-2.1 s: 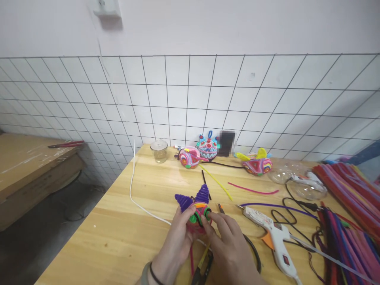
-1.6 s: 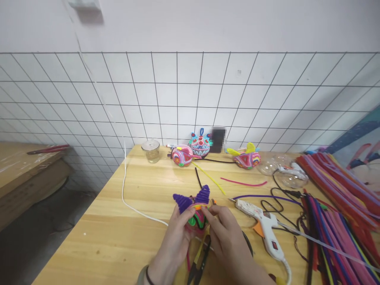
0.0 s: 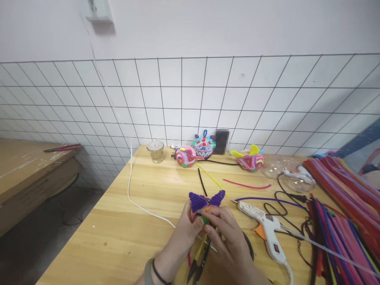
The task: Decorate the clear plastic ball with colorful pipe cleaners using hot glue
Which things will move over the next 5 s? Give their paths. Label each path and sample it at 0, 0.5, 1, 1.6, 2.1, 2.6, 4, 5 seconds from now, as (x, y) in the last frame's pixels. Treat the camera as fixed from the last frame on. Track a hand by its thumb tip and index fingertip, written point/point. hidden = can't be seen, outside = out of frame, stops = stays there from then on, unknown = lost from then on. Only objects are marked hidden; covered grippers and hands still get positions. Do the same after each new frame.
clear ball with purple ears and green eyes: (205, 212) (202, 211) (203, 211) (186, 197) (189, 199) (200, 205) (214, 199) (207, 202)
left hand: (200, 216)/(204, 200) (205, 218)/(203, 199) (200, 212)/(200, 197) (176, 189)/(186, 189) (184, 194)/(195, 196) (201, 213)/(204, 198) (196, 202)/(195, 202) (165, 187)/(168, 196)
right hand: (207, 225)/(200, 217) (210, 228)/(202, 223) (218, 219)/(214, 225) (198, 239)/(189, 232) (208, 220)/(209, 204) (205, 219)/(212, 194) (230, 196)/(215, 192) (218, 206)/(213, 197)

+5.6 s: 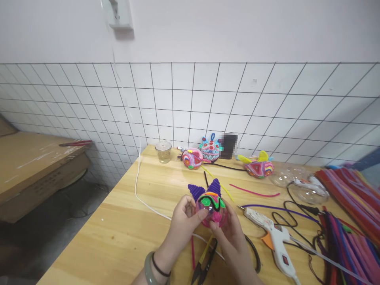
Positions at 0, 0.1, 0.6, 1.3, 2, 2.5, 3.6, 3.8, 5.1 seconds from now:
clear ball with purple ears and green eyes: (211, 207) (211, 207) (211, 207) (213, 207) (212, 206) (214, 203) (216, 202) (223, 199) (190, 191)
left hand: (207, 209)/(195, 211) (206, 207)/(195, 210) (205, 211)/(193, 209) (206, 212)/(200, 220) (179, 193)/(182, 203) (205, 210)/(204, 207) (160, 185)/(157, 188) (149, 187)/(144, 189) (186, 192)/(188, 189)

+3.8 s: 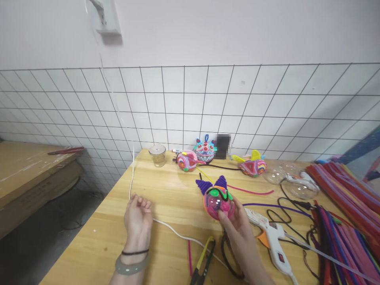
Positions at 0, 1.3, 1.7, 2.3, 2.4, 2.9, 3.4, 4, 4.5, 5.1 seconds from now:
clear ball with purple ears and green eyes: (217, 201) (185, 194) (182, 194) (164, 188) (165, 188) (157, 185) (136, 185) (150, 184) (176, 190) (181, 193)
left hand: (143, 193)/(137, 195) (181, 196)/(182, 193) (181, 197)/(179, 192) (160, 189)/(163, 184) (161, 189)/(163, 184) (150, 188)/(159, 182) (128, 190)/(144, 180) (143, 186)/(153, 183) (177, 198)/(173, 183) (178, 198)/(180, 189)
right hand: (223, 209)/(229, 196) (215, 221)/(214, 212) (209, 229)/(215, 251) unknown

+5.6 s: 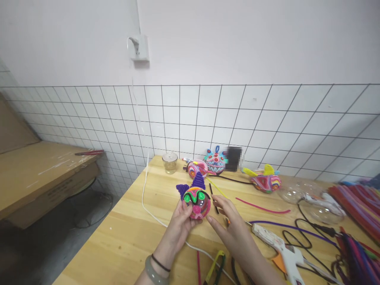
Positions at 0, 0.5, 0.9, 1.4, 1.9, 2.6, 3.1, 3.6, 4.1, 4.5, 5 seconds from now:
clear ball with purple ears and green eyes: (195, 201) (201, 203) (201, 203) (200, 204) (200, 205) (171, 194) stops
decorated ball with pink ears: (197, 169) (197, 169) (197, 169) (197, 169) (197, 169) (197, 170) (197, 171) (193, 170) (193, 170) (192, 168) (190, 165)
left hand: (194, 205)/(194, 199) (202, 212)/(199, 196) (204, 213)/(199, 196) (204, 212)/(199, 197) (204, 211)/(200, 199) (174, 193)/(170, 193) stops
right hand: (210, 215)/(210, 197) (208, 213)/(211, 195) (207, 214)/(209, 196) (207, 213)/(208, 196) (207, 211)/(207, 197) (204, 170)/(205, 164) (198, 164)/(199, 161) (191, 161)/(191, 158) (189, 160)/(190, 157) (189, 157)/(190, 152) (193, 168)/(193, 163)

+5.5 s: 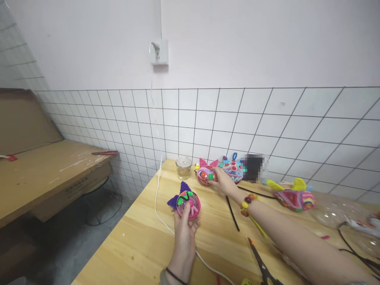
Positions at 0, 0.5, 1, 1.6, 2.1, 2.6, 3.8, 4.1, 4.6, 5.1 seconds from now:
clear ball with purple ears and green eyes: (187, 203) (187, 204) (187, 204) (188, 204) (189, 204) (195, 205) (209, 214) (229, 228) (241, 238) (242, 240)
left hand: (189, 201)/(187, 203) (189, 201)/(187, 203) (190, 202)/(187, 203) (190, 202)/(187, 203) (191, 203)/(188, 203) (198, 206)/(192, 203) (209, 217)/(206, 211) (235, 236)/(225, 223) (248, 247)/(235, 228) (249, 247)/(237, 231)

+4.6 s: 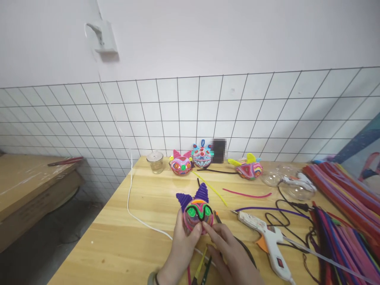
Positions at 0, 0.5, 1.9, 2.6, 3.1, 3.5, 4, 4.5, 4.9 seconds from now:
clear ball with purple ears and green eyes: (198, 214) (199, 215) (187, 207) (186, 207) (186, 207) (190, 211) (194, 212) stops
purple pipe cleaner: (273, 209) (273, 209) (273, 209) (273, 209) (265, 214) (208, 242) hidden (170, 256) (179, 252)
pink pipe cleaner: (247, 195) (247, 195) (244, 197) (252, 181) (256, 199) stops
left hand: (202, 220)/(195, 207) (202, 220)/(197, 208) (195, 215)/(183, 200) (191, 211)/(182, 199) (191, 212)/(181, 199) (196, 218)/(185, 198) (183, 209)/(188, 198) (186, 210)/(190, 200) (186, 210)/(191, 200)
right hand: (214, 246)/(200, 224) (217, 242)/(204, 228) (238, 196)/(241, 196) (253, 181)/(246, 181) (258, 203)/(256, 210) (237, 215)/(230, 213) (217, 227)/(204, 223) (217, 227)/(208, 224) (214, 225)/(207, 224)

